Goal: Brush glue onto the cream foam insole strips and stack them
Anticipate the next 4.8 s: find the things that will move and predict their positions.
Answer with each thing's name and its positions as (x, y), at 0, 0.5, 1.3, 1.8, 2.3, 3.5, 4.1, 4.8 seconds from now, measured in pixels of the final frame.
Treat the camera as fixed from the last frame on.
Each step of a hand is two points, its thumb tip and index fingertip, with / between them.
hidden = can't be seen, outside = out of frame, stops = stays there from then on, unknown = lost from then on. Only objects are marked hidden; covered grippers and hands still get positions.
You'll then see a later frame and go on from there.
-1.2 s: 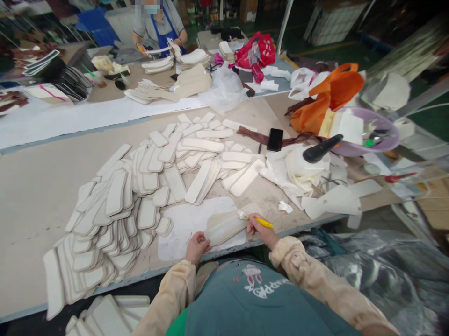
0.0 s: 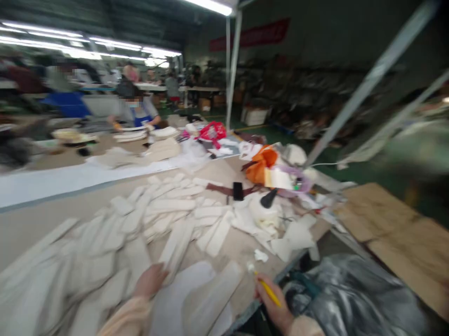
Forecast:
yellow-handled glue brush: (267, 288) (258, 280) (275, 283) (260, 276) (244, 243) (253, 276) (246, 266) (245, 269)
cream foam insole strip: (172, 245) (195, 267) (238, 307) (227, 296) (210, 281) (226, 302) (224, 291) (221, 294)
cream foam insole strip: hidden hidden hidden hidden (216, 253) (200, 222) stops
right hand: (259, 286)/(254, 281) (251, 276)/(247, 278) (259, 282)/(265, 275) (248, 281)/(251, 273) (231, 244)/(236, 239) (242, 286)/(246, 275) (236, 274)/(241, 266) (235, 272)/(240, 267)

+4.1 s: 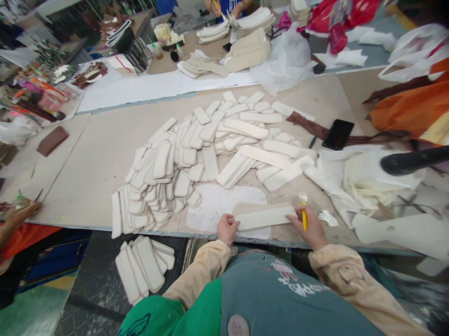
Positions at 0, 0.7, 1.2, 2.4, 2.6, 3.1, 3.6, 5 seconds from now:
right hand: (289, 216)/(297, 213) (288, 214)/(295, 213) (290, 212)/(296, 211) (291, 207)/(294, 207) (291, 207)/(294, 206) (290, 208)/(295, 205) (290, 207)/(296, 204) (291, 211)/(292, 207)

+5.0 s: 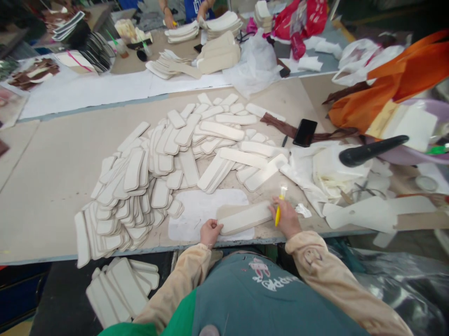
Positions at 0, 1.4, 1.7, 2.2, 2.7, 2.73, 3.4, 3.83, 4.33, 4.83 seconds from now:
yellow-handled glue brush: (279, 211) (266, 212) (261, 207) (243, 204) (236, 202) (235, 201) (230, 198) (228, 199) (221, 201) (223, 199)
wide beige backing strip: (245, 217) (231, 212) (217, 201) (203, 201) (197, 199) (196, 198) (196, 195) (194, 192) (188, 195) (187, 192)
cream foam insole strip: (245, 219) (231, 210) (216, 199) (202, 199) (195, 197) (194, 197) (195, 193) (193, 190) (188, 193) (186, 190)
left hand: (221, 225)/(219, 226) (212, 181)/(210, 181) (179, 162)/(182, 164) (169, 168)/(173, 168) (158, 167)/(170, 169) (157, 167)/(170, 169) (173, 172)/(174, 174) (172, 173)/(172, 175) (165, 172)/(164, 173) (159, 170)/(161, 171)
right hand: (270, 209)/(271, 206) (244, 216)/(252, 208) (238, 210)/(249, 204) (222, 208)/(232, 199) (213, 206)/(226, 197) (213, 205)/(225, 196) (210, 203)/(222, 193) (209, 203)/(220, 194) (205, 204)/(214, 198) (206, 202)/(216, 195)

